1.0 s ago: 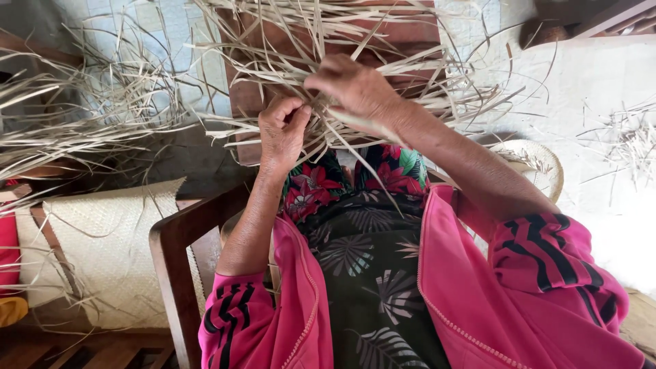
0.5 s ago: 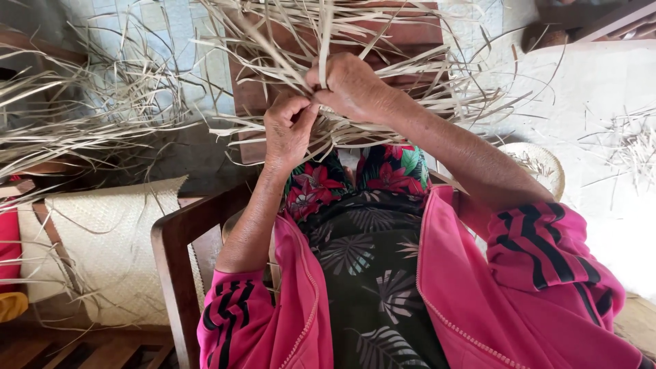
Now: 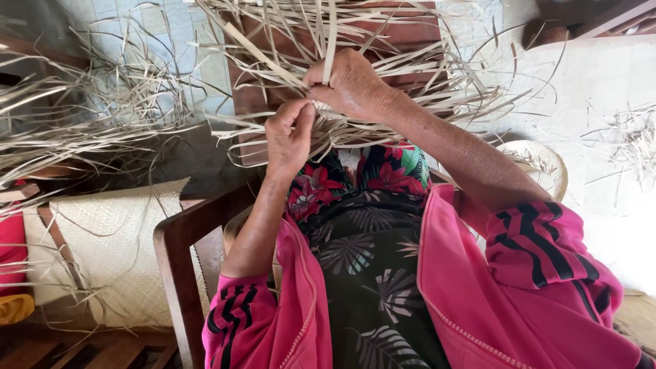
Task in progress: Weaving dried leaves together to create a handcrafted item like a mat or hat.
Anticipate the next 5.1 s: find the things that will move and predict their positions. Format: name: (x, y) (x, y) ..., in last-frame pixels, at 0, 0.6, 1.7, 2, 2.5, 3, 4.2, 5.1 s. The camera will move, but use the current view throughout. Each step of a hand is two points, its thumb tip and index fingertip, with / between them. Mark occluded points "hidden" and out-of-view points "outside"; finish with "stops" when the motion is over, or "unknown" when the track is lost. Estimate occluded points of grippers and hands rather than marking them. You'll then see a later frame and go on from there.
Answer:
partly woven dried leaf piece with loose strands: (322, 108) (321, 111) (323, 107) (321, 107) (325, 105) (333, 103) (322, 109) (316, 121)
left hand: (313, 106)/(316, 103) (313, 101)/(313, 104) (320, 98)/(319, 97) (316, 97)/(317, 100) (313, 99)/(312, 103) (321, 96)/(320, 95) (296, 97)/(297, 117) (306, 118)/(300, 111)
right hand: (307, 92)/(308, 92) (317, 104)/(313, 103) (328, 105)/(324, 109) (322, 102)/(317, 101) (319, 116)/(342, 120) (327, 126)/(346, 137) (339, 165)/(348, 144) (322, 101)/(319, 89)

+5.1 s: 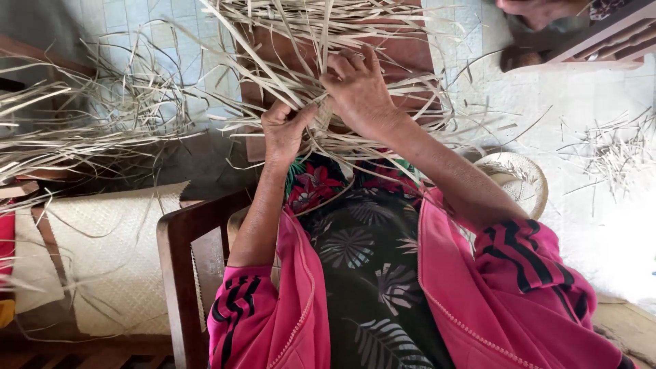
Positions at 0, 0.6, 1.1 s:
left hand: (314, 107)/(309, 100) (308, 108)/(290, 124) (306, 84)/(307, 98)
right hand: (328, 94)/(327, 82) (326, 95)/(328, 88) (338, 104)/(338, 107)

